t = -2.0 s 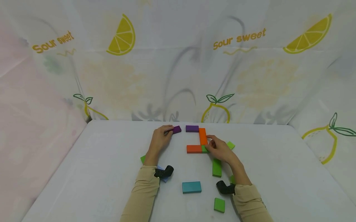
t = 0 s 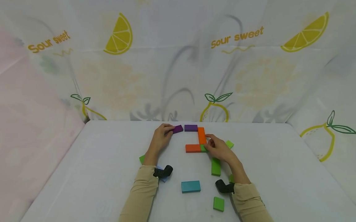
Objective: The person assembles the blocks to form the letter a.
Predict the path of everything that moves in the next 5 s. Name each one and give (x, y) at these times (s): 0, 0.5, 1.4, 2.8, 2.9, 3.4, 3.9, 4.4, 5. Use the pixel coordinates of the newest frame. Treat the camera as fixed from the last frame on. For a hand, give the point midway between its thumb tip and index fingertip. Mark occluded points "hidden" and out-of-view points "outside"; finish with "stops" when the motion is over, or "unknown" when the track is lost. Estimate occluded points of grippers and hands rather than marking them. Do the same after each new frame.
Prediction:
left hand: (170, 129) (171, 130) (171, 130) (171, 127) (172, 126) (163, 143) (143, 163) stops

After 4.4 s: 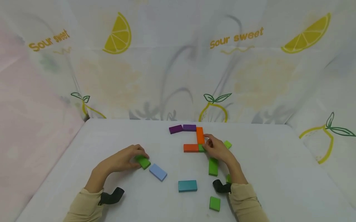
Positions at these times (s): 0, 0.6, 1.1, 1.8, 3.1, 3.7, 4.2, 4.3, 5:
green rectangular block: (143, 162) (142, 160) (143, 158) (149, 155) (154, 153) (157, 152) (159, 151) (160, 151) (162, 150)
left hand: (140, 164) (140, 163) (143, 160) (145, 156) (149, 154) (151, 153) (154, 153) (154, 153) (157, 152)

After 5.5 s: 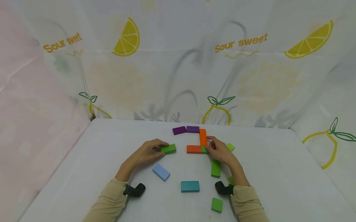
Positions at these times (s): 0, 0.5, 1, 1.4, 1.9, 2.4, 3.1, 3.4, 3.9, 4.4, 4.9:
green rectangular block: (169, 149) (170, 148) (173, 149) (173, 149) (174, 149) (176, 149) stops
left hand: (163, 152) (165, 151) (167, 151) (167, 151) (168, 150) stops

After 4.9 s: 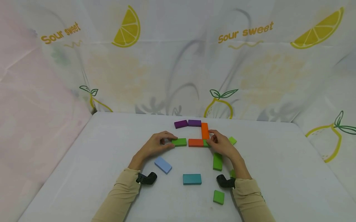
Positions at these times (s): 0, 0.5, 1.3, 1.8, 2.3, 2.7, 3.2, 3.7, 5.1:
left hand: (172, 143) (173, 143) (173, 144) (174, 144) (174, 143) (174, 143) (174, 143) (168, 145) (163, 168)
right hand: (205, 137) (205, 137) (205, 137) (205, 136) (205, 136) (205, 137) (205, 137) (206, 134) (185, 181)

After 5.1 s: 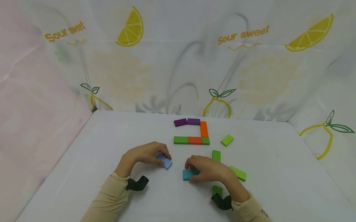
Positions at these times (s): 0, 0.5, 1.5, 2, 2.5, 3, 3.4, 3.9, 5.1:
light blue block: (165, 162) (166, 159) (166, 153) (166, 155) (168, 152) (171, 150) stops
teal block: (191, 175) (190, 175) (190, 174) (190, 173) (190, 172) (190, 173) (190, 170) (189, 170) (187, 168)
left hand: (164, 164) (164, 162) (167, 152) (163, 156) (166, 153) (168, 151) stops

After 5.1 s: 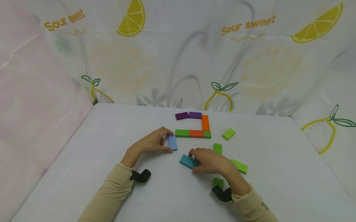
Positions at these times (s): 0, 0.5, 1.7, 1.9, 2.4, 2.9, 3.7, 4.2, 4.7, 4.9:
teal block: (189, 162) (187, 159) (181, 156) stops
right hand: (188, 166) (186, 163) (181, 160) stops

